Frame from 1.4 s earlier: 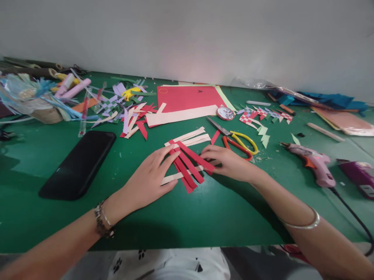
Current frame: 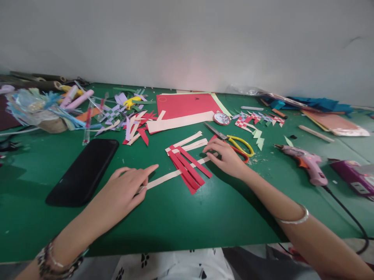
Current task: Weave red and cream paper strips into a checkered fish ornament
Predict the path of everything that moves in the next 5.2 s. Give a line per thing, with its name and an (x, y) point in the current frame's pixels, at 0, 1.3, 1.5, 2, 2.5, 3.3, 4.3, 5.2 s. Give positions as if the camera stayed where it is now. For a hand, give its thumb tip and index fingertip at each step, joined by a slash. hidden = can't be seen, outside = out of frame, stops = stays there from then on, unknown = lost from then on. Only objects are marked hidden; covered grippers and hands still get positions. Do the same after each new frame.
cream paper strip: (178, 173) (176, 171) (176, 170) (176, 147) (201, 153) (202, 161) stops
left hand: (144, 184)/(158, 169) (152, 163)/(155, 164) (156, 148)/(162, 153) (160, 123)/(177, 138) (171, 151)/(175, 151) (183, 167)/(185, 165) (186, 163)/(189, 162) (187, 169)/(187, 162)
right hand: (209, 153)/(203, 155) (208, 151)/(204, 151) (188, 165)/(186, 151) (173, 158)/(173, 161) (194, 154)/(192, 156) (197, 162)/(194, 166) (197, 163)/(194, 162) (196, 162)/(199, 165)

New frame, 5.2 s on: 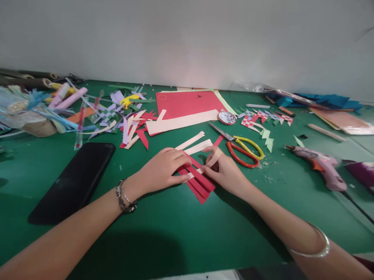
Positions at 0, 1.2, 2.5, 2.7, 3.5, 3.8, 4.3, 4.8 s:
red and cream paper weave: (193, 167) (189, 178) (183, 178) (183, 178) (182, 179) (182, 179) (183, 183) (183, 183)
cream paper strip: (206, 167) (202, 187) (195, 180) (195, 178) (196, 179) (196, 179) (191, 179) (190, 178)
left hand: (192, 176)/(191, 168) (184, 192)/(188, 166) (181, 200)/(185, 170) (180, 197)/(186, 170) (176, 193)/(183, 168) (176, 189)/(181, 164) (177, 192)/(181, 162) (177, 187)/(181, 163)
right hand: (202, 167)/(205, 171) (205, 183)/(214, 187) (201, 174)/(208, 182) (202, 172)/(208, 181) (216, 188)/(205, 174) (204, 183)/(196, 169) (187, 184)/(187, 179) (186, 183)/(185, 183)

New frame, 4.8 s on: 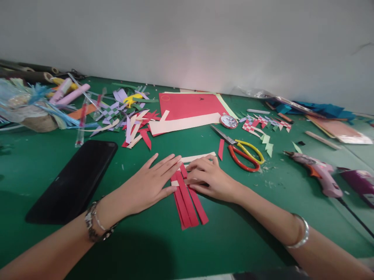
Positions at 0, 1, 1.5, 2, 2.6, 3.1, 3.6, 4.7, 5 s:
red and cream paper weave: (185, 184) (185, 183) (187, 185) (187, 185) (186, 186) (193, 186) (192, 186) (199, 189) (194, 191)
cream paper strip: (193, 180) (193, 176) (192, 175) (192, 175) (195, 174) (197, 178) (197, 178) (204, 180) (196, 179)
left hand: (180, 189)/(184, 165) (177, 185)/(184, 164) (179, 183)/(184, 163) (179, 181)/(180, 168) (171, 178)/(177, 171) (176, 199)/(184, 176) (180, 200)/(190, 178) (197, 213)/(205, 182) (192, 216)/(195, 185)
right hand: (189, 185)/(187, 185) (193, 175)/(191, 173) (193, 175)/(195, 176) (193, 177)/(196, 177) (196, 178)/(195, 174) (199, 183)/(202, 175) (194, 203)/(187, 181) (225, 205)/(215, 182) (206, 211)/(202, 186)

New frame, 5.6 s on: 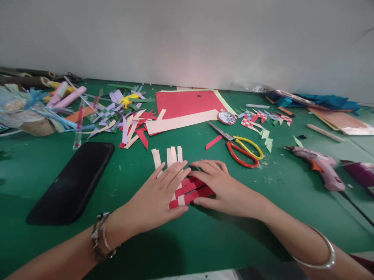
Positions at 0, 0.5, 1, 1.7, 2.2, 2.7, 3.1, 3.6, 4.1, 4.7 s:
red and cream paper weave: (182, 185) (178, 184) (177, 184) (178, 185) (177, 185) (177, 181) (178, 178) (182, 172) stops
cream paper strip: (180, 176) (178, 173) (177, 173) (178, 173) (175, 173) (177, 169) (178, 166) (183, 160) stops
left hand: (188, 206)/(189, 172) (173, 180)/(176, 159) (178, 194)/(179, 162) (178, 194)/(180, 171) (181, 197)/(174, 173) (170, 195)/(171, 156) (170, 196)/(173, 168) (174, 186)/(181, 173) (172, 186)/(179, 174) (171, 182)/(180, 171)
right hand: (192, 202)/(184, 176) (187, 207)/(180, 177) (183, 212)/(175, 180) (183, 188)/(180, 164) (185, 198)/(181, 185) (182, 204)/(174, 183) (175, 202)/(173, 178) (177, 194)/(175, 180) stops

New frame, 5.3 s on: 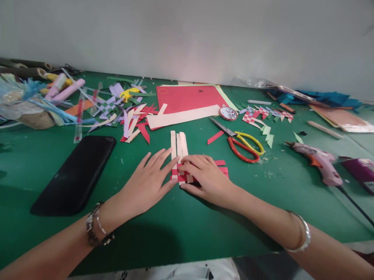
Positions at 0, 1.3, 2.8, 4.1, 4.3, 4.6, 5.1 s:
red and cream paper weave: (184, 166) (184, 166) (191, 164) (192, 163) stops
cream paper strip: (185, 154) (187, 157) (194, 155) stops
left hand: (178, 178)/(180, 159) (170, 174)/(168, 170) (169, 214)/(184, 172) (165, 217)/(183, 177) (165, 217)/(184, 177) (168, 218)/(185, 178) (182, 228)/(195, 182)
right hand: (181, 185)/(178, 173) (188, 188)/(185, 171) (206, 190)/(199, 164) (206, 159)/(208, 165) (206, 159)/(209, 165) (215, 162)/(215, 161) (213, 166)/(223, 152)

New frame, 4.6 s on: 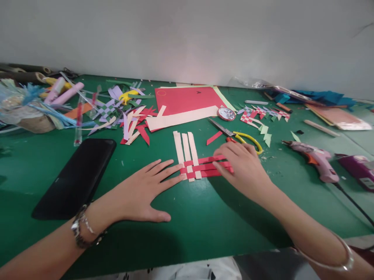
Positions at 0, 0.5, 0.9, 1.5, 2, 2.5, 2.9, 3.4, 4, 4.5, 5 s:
cream paper strip: (194, 156) (192, 156) (193, 156) (193, 155) (193, 155) (196, 157) (199, 160) (199, 162) (199, 162) (199, 162) (196, 155)
left hand: (170, 218)/(186, 178) (183, 228)/(195, 183) (182, 229)/(194, 184) (183, 232)/(195, 184) (182, 232)/(195, 183) (174, 223)/(191, 185) (182, 228)/(192, 186) (187, 231)/(199, 182) (189, 232)/(199, 181) (180, 227)/(191, 181) (176, 234)/(191, 189)
right hand: (214, 162)/(214, 161) (212, 166)/(222, 152) (216, 166)/(215, 155) (221, 161)/(219, 147) (220, 159)/(221, 146) (191, 151)/(179, 139) (183, 149)/(171, 140) (182, 141)/(184, 145) (181, 141)/(180, 145) (194, 155)/(192, 146) (198, 179)/(192, 175)

